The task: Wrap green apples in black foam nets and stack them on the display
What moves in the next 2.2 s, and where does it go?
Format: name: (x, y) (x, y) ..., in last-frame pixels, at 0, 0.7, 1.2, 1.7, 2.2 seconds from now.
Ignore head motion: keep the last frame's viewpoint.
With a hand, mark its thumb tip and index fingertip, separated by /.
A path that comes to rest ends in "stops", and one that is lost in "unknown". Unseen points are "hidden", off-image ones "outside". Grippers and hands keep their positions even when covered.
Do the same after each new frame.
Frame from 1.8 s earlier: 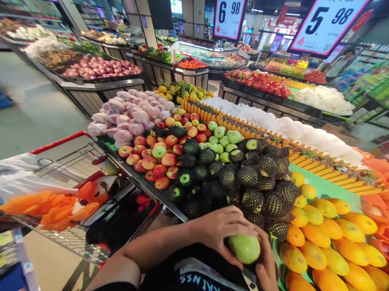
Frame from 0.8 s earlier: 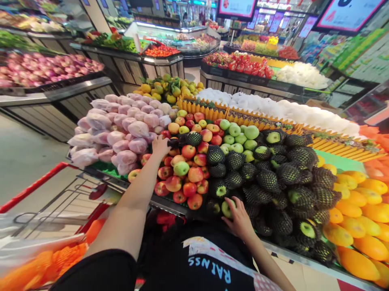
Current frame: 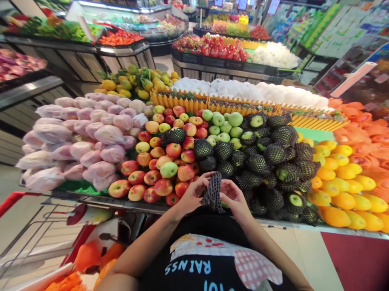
black foam net: (213, 192) (221, 205) (231, 212) (255, 198) (237, 222)
left hand: (215, 201)/(209, 193) (219, 196)/(217, 201) (229, 202)/(224, 207) (231, 195)/(228, 191) (231, 210)/(232, 207)
right hand: (218, 194)/(219, 184) (240, 199)/(235, 201) (243, 210)/(241, 214) (260, 205)/(261, 207) (251, 205)/(234, 201)

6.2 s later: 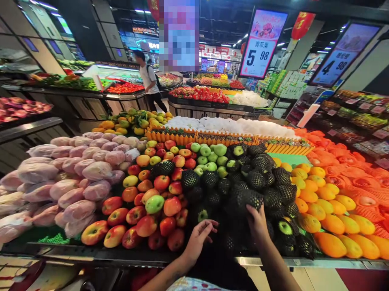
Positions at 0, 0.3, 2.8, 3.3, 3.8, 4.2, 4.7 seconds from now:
green apple: (231, 190) (236, 175) hidden hidden hidden hidden hidden
black foam net: (232, 189) (238, 174) hidden hidden hidden hidden hidden
green apple: (195, 147) (195, 147) (193, 144) (222, 178) (215, 234) stops
green apple in black net: (165, 168) (165, 168) (165, 168) (165, 165) (173, 158) (192, 161) (190, 164)
left hand: (213, 223)/(217, 225) (215, 224)/(218, 228) (168, 186)/(171, 189) (170, 167)/(162, 166) (180, 161)/(168, 151) (198, 164)/(189, 156) unknown

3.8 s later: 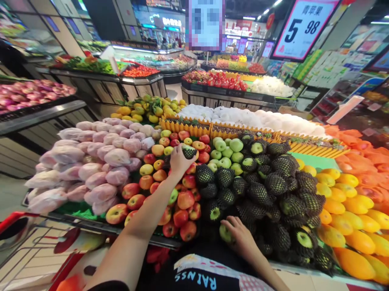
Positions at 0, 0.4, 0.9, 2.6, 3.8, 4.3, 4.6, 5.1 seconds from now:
green apple: (227, 233) (224, 233) (225, 236) (242, 252) hidden hidden hidden hidden
green apple in black net: (188, 152) (206, 156) (204, 159) stops
black foam net: (168, 161) (168, 161) hidden (239, 248) (241, 233) (247, 228) (249, 229) (259, 244)
left hand: (194, 156)/(183, 144) (213, 159)/(203, 151) unknown
right hand: (235, 242)/(221, 222) (236, 242)/(218, 223) (234, 243)/(219, 224) (250, 237)/(243, 242) (240, 214)/(236, 210) (253, 218)/(246, 217) unknown

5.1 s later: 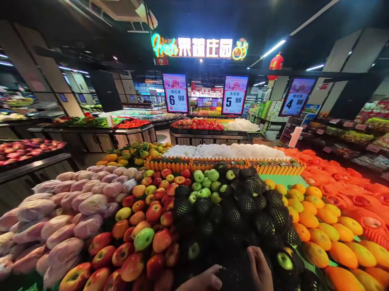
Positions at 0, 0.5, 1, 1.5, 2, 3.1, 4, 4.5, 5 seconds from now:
green apple: hidden (229, 271) (239, 272) (247, 274) (240, 258) (230, 269) (189, 180) (192, 171) (189, 173)
black foam net: (235, 273) (231, 272) (241, 274) (248, 275) (242, 258) (232, 273) (189, 180) (192, 171) (189, 173)
left hand: outside/(228, 278) (216, 264)/(224, 264) (231, 267)/(229, 249) (241, 273)/(236, 253) (229, 255)/(226, 244) (232, 256)/(232, 256) (195, 186)/(183, 178) (192, 178)/(189, 168) (197, 181)/(203, 175)
right hand: (246, 251)/(243, 256) (252, 262)/(250, 266) (265, 289)/(258, 287) outside/(255, 277) (267, 285)/(263, 272) (239, 270)/(230, 262) (237, 234)/(235, 219) unknown

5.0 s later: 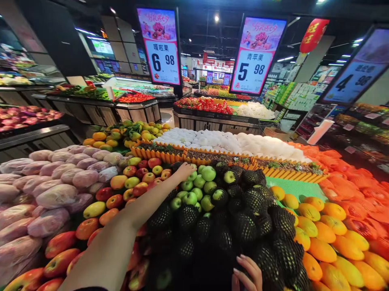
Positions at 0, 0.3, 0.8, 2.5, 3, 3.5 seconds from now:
green apple: (191, 174) (195, 178) (199, 264) hidden hidden outside
left hand: (188, 180)/(196, 173) (194, 186)/(198, 170) (203, 282)/(198, 251) unknown
right hand: (237, 272)/(232, 273) outside/(273, 284) outside unknown

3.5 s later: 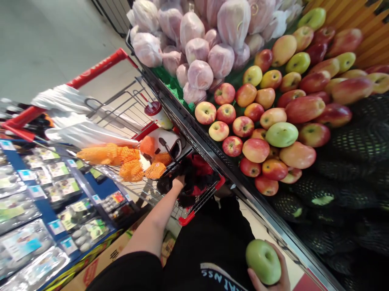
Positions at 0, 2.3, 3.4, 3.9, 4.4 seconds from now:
green apple: (263, 261) outside outside outside outside
left hand: (189, 181)/(187, 177) outside outside outside unknown
right hand: (251, 262)/(266, 245) outside outside outside outside

